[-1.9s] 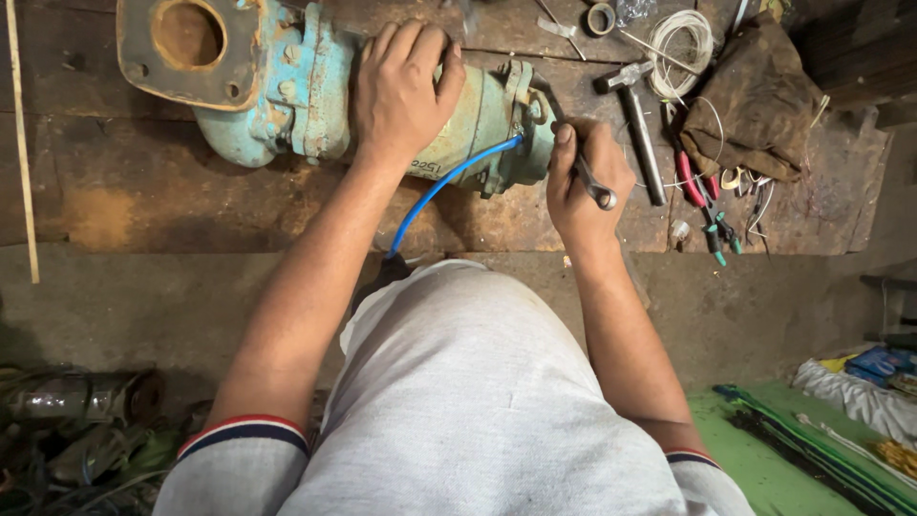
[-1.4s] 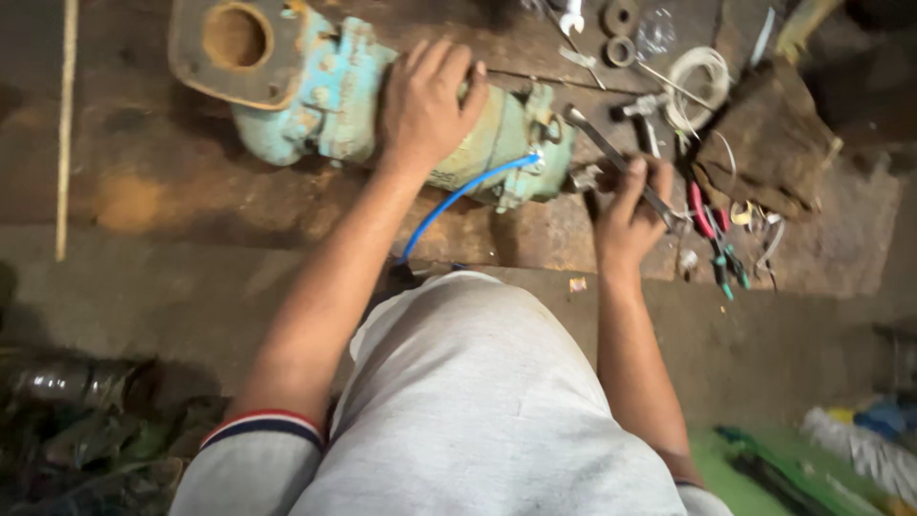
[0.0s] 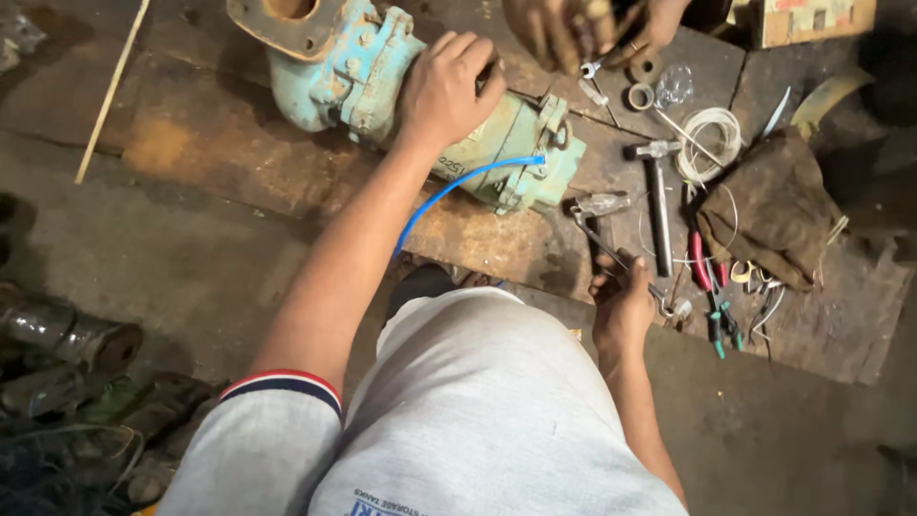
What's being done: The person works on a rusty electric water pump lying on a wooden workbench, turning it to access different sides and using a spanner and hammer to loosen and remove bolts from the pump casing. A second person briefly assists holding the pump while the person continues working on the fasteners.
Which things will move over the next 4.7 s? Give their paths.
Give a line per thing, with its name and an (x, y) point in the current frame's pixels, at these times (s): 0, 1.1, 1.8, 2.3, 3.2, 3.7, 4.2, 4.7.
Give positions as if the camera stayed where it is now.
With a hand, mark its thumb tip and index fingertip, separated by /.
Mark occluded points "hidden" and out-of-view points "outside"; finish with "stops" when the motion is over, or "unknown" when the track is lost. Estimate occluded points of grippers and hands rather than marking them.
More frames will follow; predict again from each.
long steel ring spanner: (620, 262) (619, 177) (631, 121) (652, 90) (652, 75) (652, 68) (647, 89) (651, 87)
left hand: (496, 68)/(485, 60) (514, 91)/(499, 84) (518, 103)/(509, 76) (564, 168)/(533, 142) (560, 169)/(558, 128) (558, 160)/(553, 118) (554, 169)/(541, 122) (562, 162)/(556, 121)
right hand: (643, 260)/(621, 251) (625, 165)/(615, 167) (645, 99)/(632, 117) (681, 30)/(648, 54) outside/(611, 3) outside (722, 25)/(681, 48) (717, 24)/(686, 42)

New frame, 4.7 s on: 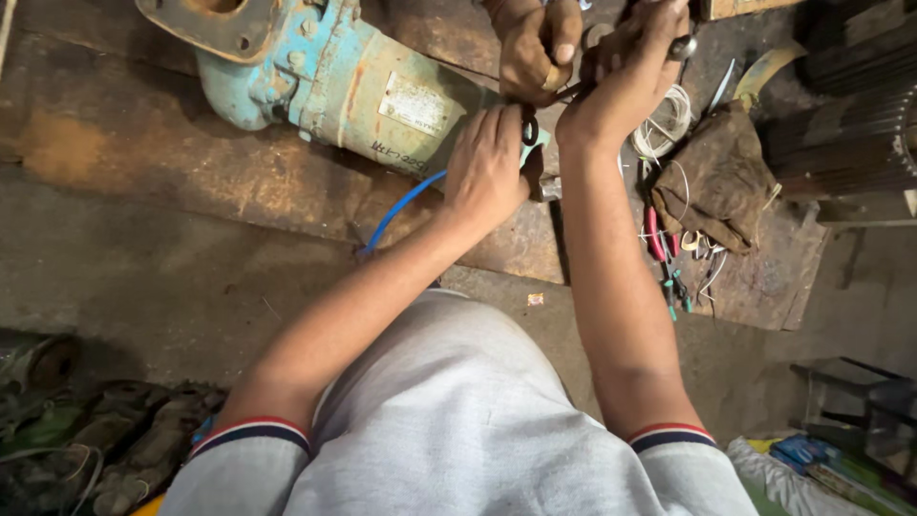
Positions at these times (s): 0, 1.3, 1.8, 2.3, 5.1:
rusty blue-green electric water pump: (372, 89) (383, 99) (384, 102) (377, 96) (383, 112)
left hand: (524, 150)/(515, 110) (553, 149)/(541, 112) (556, 164)/(547, 122) (551, 148)/(538, 113) (534, 135)/(532, 145)

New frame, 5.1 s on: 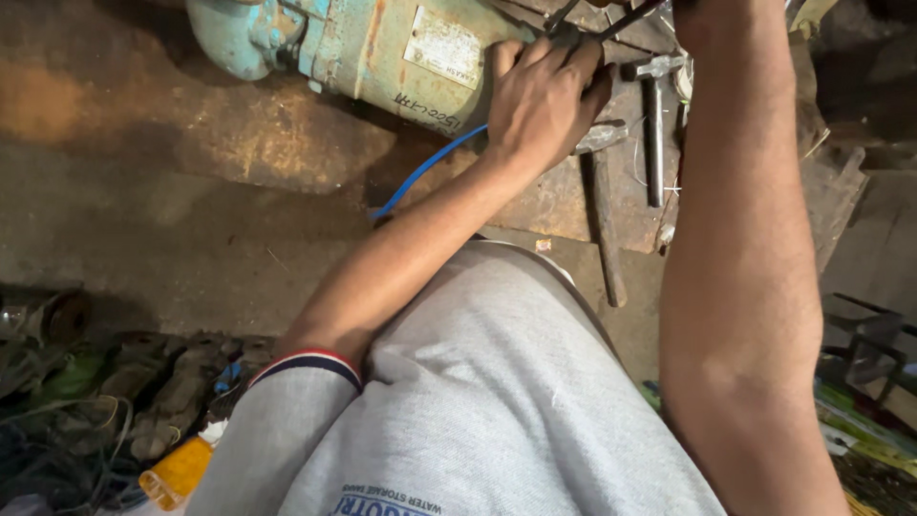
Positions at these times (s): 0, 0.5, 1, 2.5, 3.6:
rusty blue-green electric water pump: (398, 46) (398, 65) (390, 32) (378, 93) outside
left hand: (572, 73)/(567, 85) (612, 81)/(594, 63) (604, 70)/(589, 44) (218, 94)/(160, 48) outside

